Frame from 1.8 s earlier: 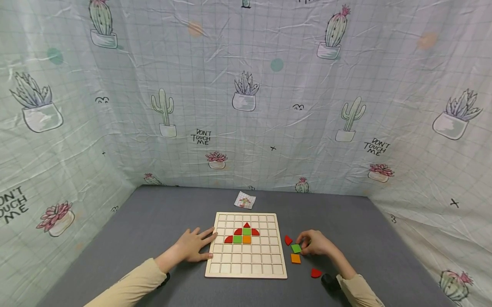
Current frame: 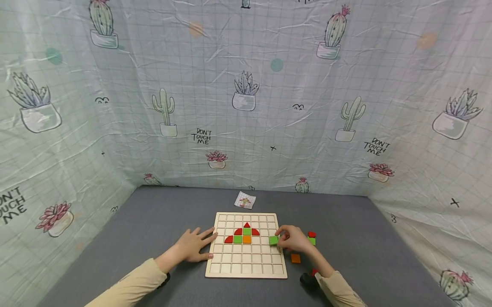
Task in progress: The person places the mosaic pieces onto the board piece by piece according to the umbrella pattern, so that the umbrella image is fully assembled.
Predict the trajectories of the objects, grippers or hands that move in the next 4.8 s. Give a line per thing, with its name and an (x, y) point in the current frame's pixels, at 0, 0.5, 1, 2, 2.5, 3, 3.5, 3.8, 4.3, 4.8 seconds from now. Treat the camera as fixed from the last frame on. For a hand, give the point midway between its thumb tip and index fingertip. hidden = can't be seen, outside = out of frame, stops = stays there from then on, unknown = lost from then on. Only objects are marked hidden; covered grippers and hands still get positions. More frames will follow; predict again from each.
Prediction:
green square mosaic tile: (274, 240) (264, 240) (259, 240) stops
right hand: (275, 242) (265, 241) (260, 241) (257, 241) (257, 238) (260, 236) (275, 233) (290, 232) (307, 233) (313, 235)

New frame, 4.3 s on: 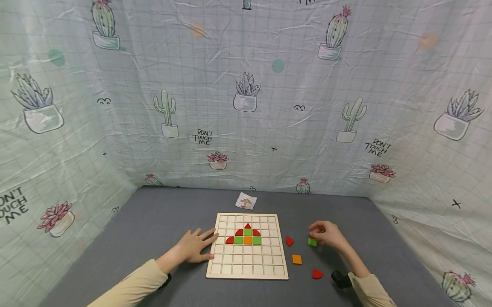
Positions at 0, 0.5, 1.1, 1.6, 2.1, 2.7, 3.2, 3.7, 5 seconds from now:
red quarter-circle mosaic tile: (313, 235) (313, 235) (313, 235) (311, 235) (311, 234) (305, 233) (305, 228) stops

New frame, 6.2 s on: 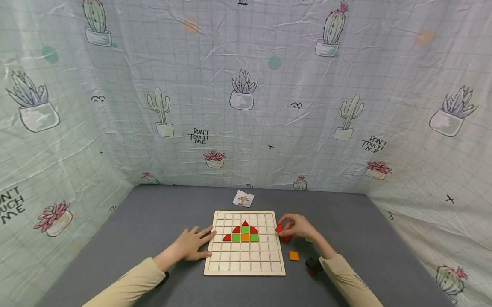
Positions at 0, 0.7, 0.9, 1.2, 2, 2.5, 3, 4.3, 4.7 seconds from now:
red quarter-circle mosaic tile: (280, 229) (267, 236) (265, 238) stops
right hand: (278, 231) (265, 238) (264, 239) (263, 239) (261, 240) (266, 236) (286, 234) (310, 241) (311, 242)

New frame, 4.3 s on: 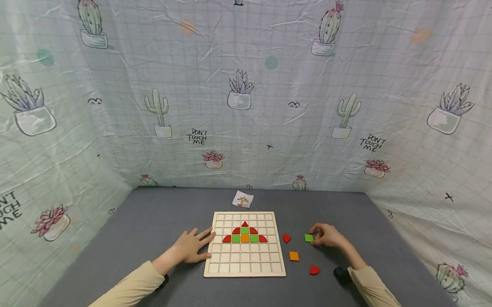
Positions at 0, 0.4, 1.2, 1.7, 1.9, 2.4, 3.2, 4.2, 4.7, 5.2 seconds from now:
green square mosaic tile: (309, 238) (309, 238) (309, 237) (306, 238) (303, 237) (296, 238) (278, 241) (254, 242) (247, 247) (245, 246)
right hand: (310, 241) (311, 242) (311, 241) (307, 241) (305, 240) (297, 240) (279, 244) (257, 244) (249, 249) (246, 248)

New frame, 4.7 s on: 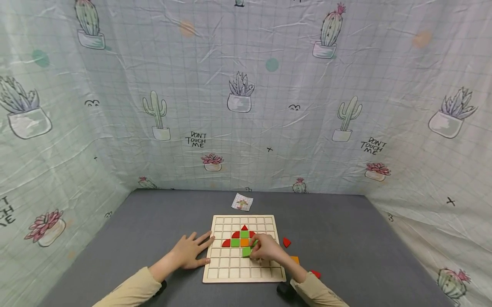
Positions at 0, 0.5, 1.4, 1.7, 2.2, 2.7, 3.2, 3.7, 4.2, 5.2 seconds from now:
right hand: (249, 254) (246, 253) (246, 253) (248, 252) (260, 252) (278, 255) (292, 258) (296, 264) stops

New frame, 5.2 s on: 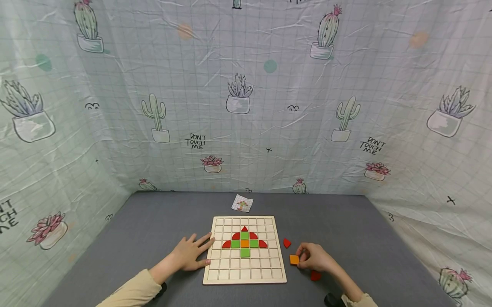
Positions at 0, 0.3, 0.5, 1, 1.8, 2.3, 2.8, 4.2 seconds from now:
orange square mosaic tile: (294, 260) (293, 259) (292, 258) (286, 258) (263, 265) (252, 263) (248, 262) (245, 263)
right hand: (296, 264) (295, 263) (294, 262) (286, 261) (265, 268) (254, 265) (250, 264) (248, 264)

